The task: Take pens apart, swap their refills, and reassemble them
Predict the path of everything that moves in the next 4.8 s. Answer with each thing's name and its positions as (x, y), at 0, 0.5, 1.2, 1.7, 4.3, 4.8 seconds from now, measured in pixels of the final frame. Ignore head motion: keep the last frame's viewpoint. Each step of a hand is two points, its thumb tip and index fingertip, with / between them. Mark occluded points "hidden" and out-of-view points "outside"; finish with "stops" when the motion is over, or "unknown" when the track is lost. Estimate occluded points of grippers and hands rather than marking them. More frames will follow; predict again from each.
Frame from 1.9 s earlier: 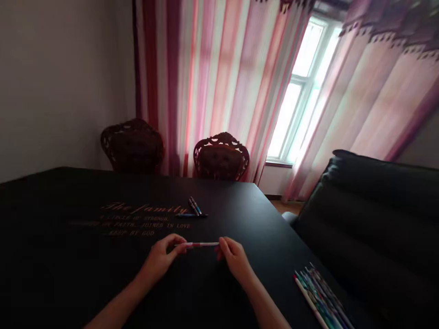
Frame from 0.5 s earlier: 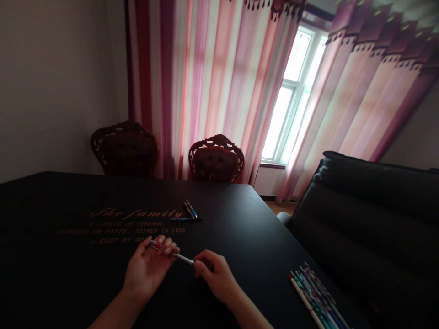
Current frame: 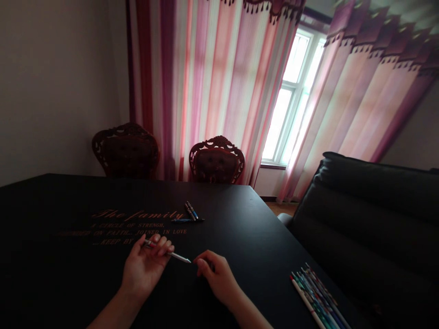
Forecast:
white and pink pen: (168, 252) (191, 250) (336, 295) hidden hidden hidden
dark blue pen: (188, 220) (188, 220) (188, 220) (188, 220) hidden (193, 258)
left hand: (155, 236)/(153, 244) (164, 235)/(182, 238) (183, 252)/(185, 251) (183, 251)/(186, 255) unknown
right hand: (198, 260)/(194, 264) (208, 262)/(207, 264) (353, 311)/(348, 311) (334, 294)/(333, 287) unknown

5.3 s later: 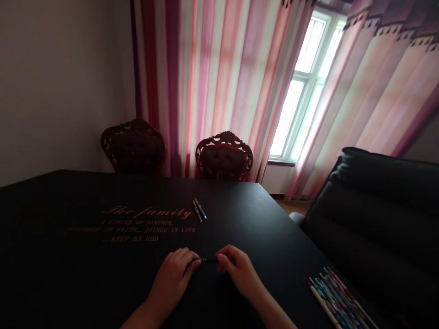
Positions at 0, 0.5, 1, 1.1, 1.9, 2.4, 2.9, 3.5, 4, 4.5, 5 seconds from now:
dark blue pen: (203, 260) (202, 259) (189, 256) (189, 256) (189, 258) (186, 263) (190, 265) (187, 260) stops
dark pen grip section: hidden hidden (232, 250) (230, 250) (222, 254) (217, 268) (222, 263) (235, 242) (226, 264) (227, 264) (225, 253)
thin pen refill: hidden hidden (219, 260) (215, 260) (204, 268) stops
left hand: (199, 260)/(201, 265) (197, 257)/(197, 266) (186, 259)/(197, 258) (190, 258)/(194, 255) (200, 275)/(204, 255) (213, 302)/(216, 272) (205, 300)/(211, 288) (193, 248)/(196, 251) (190, 248)/(193, 248) (197, 321)/(198, 296) (198, 261)/(198, 261)
right hand: (218, 259)/(217, 256) (224, 253)/(223, 253) (233, 244)/(231, 248) (231, 246)/(229, 249) (226, 250)/(222, 250) (216, 260)/(211, 266) (223, 252)/(222, 258) (238, 239)/(232, 244) (230, 248)/(227, 250) (233, 248)/(234, 255) (227, 257)/(225, 254)

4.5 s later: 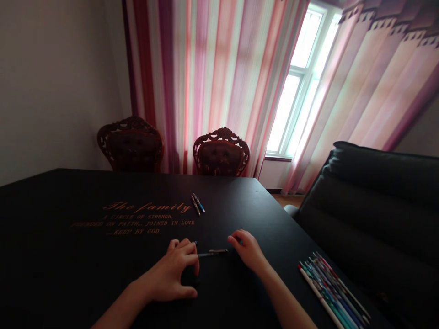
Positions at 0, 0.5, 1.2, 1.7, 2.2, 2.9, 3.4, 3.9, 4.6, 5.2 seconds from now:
dark blue pen: (188, 244) (186, 246) (187, 250) (187, 252) (188, 244) (187, 243) (186, 244) (186, 242) (200, 249) (202, 248)
dark pen grip section: (224, 251) (222, 242) (217, 247) (208, 255) (233, 234) (227, 238) (217, 247) (230, 237) hidden hidden
thin pen refill: (203, 255) (203, 255) (203, 255) (197, 256) (201, 251) (204, 243) (201, 249) (212, 237) hidden hidden
left hand: (196, 299)/(198, 278) (197, 249)/(197, 249) (200, 248)/(200, 251) (205, 258)/(205, 253) (189, 252)/(190, 253) (188, 247)/(189, 249) (194, 250)/(194, 247) (185, 245)/(186, 244) (197, 253)/(197, 251) (197, 250)/(197, 248)
right hand: (230, 237)/(230, 243) (224, 245)/(222, 243) (220, 249)/(216, 247) (208, 261)/(205, 255) (235, 234)/(233, 232) (230, 239)/(227, 237) (218, 249)/(216, 246) (231, 237)/(230, 236) (222, 242)/(223, 244) (224, 238)/(224, 253)

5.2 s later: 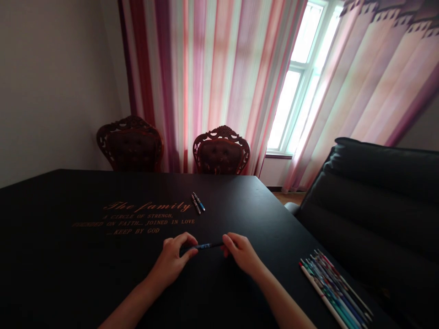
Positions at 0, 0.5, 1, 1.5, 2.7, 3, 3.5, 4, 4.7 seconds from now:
dark blue pen: (202, 247) (201, 246) (202, 237) (169, 239) (346, 266) (340, 270) hidden hidden hidden
black patterned pen: (195, 204) (195, 204) (195, 204) (195, 204) (195, 204) (195, 204) (195, 204) (194, 205) (204, 248)
left hand: (197, 249)/(197, 247) (197, 249)/(197, 246) (190, 233)/(191, 223) (151, 230)/(147, 236) (191, 238)/(197, 241) (192, 238)/(198, 242) (194, 243)/(200, 250) (193, 243)/(198, 250) (200, 252)/(202, 250)
right hand: (224, 237)/(225, 252) (222, 239)/(224, 250) (224, 233)/(222, 253) (222, 234)/(215, 253) (368, 287)/(361, 283) (359, 288)/(350, 285) (262, 247)/(258, 245) (196, 213)/(199, 211) (226, 235)/(229, 256)

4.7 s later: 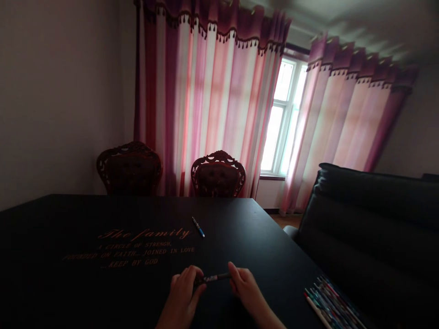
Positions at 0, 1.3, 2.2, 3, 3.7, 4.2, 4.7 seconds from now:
black patterned pen: (208, 279) (211, 283) (193, 273) (194, 281) stops
gray pen grip section: hidden hidden (241, 266) (230, 272) (223, 288) (225, 288) (224, 293)
dark pen refill: hidden hidden (229, 277) (214, 278) (210, 292) (214, 283) (214, 282)
left hand: (204, 283)/(205, 282) (208, 281)/(206, 292) (195, 277)/(199, 275) (198, 288)/(199, 288) (212, 295)/(212, 294) (204, 302)/(205, 285) (199, 287)/(201, 286)
right hand: (229, 262)/(233, 288) (229, 279)/(227, 274) (243, 256)/(242, 262) (234, 269)/(230, 269) (222, 289)/(220, 287) (236, 282)/(232, 278) (235, 295)/(231, 292)

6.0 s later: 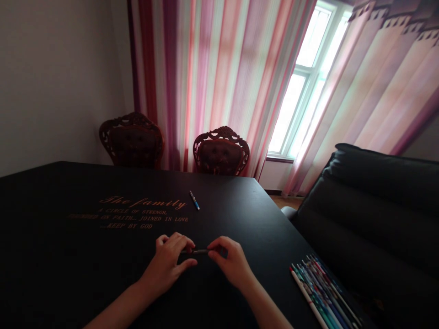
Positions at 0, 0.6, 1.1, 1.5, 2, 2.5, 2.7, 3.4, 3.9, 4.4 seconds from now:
black patterned pen: (184, 248) (182, 244) (182, 244) (182, 244) (178, 240) (182, 244) (184, 244) (192, 246) (193, 246) (195, 247)
gray pen grip section: (206, 250) (228, 238) (225, 240) (214, 246) (225, 238) (220, 242) (220, 240) hidden hidden hidden
dark pen refill: (193, 251) (201, 241) (202, 243) (196, 249) (205, 238) (204, 243) (205, 242) hidden hidden hidden
left hand: (192, 258)/(193, 250) (183, 244)/(182, 246) (185, 245)/(182, 247) (188, 250)/(188, 249) (178, 242)/(180, 241) (183, 245)/(185, 244) (186, 246)/(187, 246) (188, 248)/(189, 246) (190, 247)/(190, 246) (187, 251)/(192, 251)
right hand: (212, 252)/(210, 250) (231, 239)/(228, 237) (228, 240)/(225, 239) (216, 248)/(215, 246) (227, 239)/(226, 238) (223, 242)/(223, 240) (223, 241)/(224, 239) (216, 241)/(216, 250) (219, 238)/(219, 256) (218, 237)/(221, 258)

